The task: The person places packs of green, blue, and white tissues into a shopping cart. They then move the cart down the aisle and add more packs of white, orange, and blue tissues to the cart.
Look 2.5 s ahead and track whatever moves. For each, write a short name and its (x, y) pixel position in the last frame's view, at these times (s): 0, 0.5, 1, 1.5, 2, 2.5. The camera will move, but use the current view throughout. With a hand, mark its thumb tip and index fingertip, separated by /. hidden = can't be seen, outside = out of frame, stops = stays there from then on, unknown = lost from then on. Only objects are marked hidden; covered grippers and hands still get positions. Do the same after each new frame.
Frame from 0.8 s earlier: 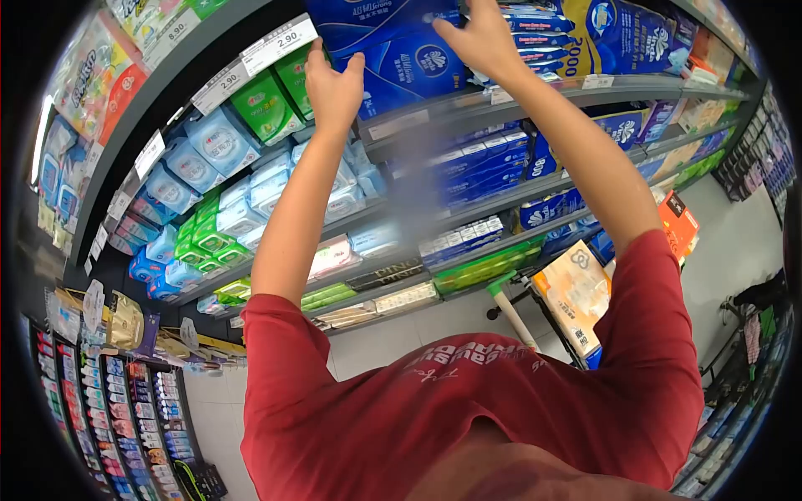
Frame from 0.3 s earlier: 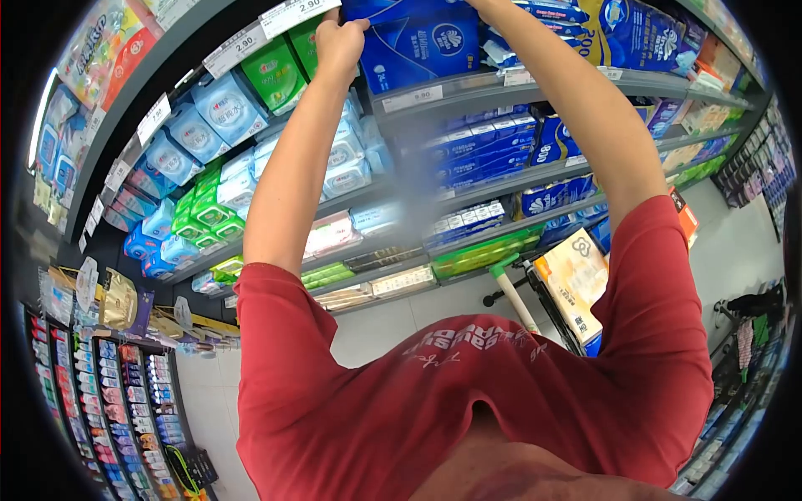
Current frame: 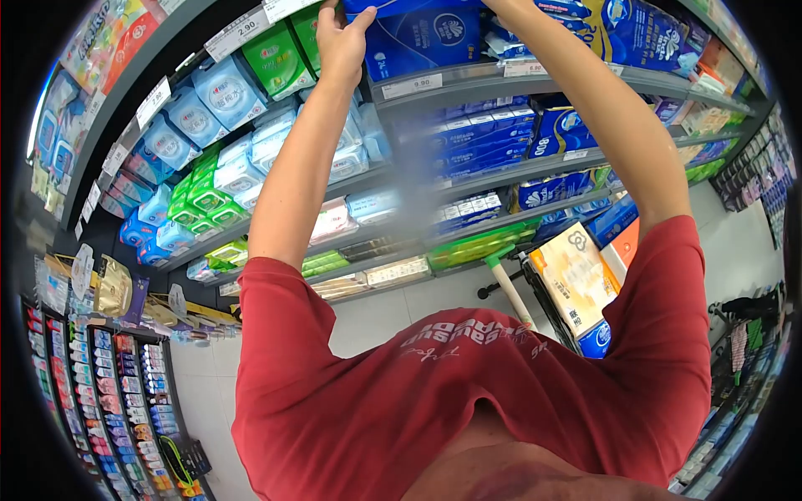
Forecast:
blue Vinda tissue pack: (411, 5) (452, 55) (572, 183) (590, 263) (571, 270) (574, 262)
left hand: (372, 9)/outside (386, 55)/(368, 34) (522, 158)/(526, 146) (562, 245)/(564, 235) (534, 261)/(536, 239) (500, 181)/(503, 162)
right hand: outside (521, 40)/(523, 9) (632, 191)/(640, 160) (608, 296)/(618, 290) (568, 308)/(585, 304) (582, 240)/(599, 227)

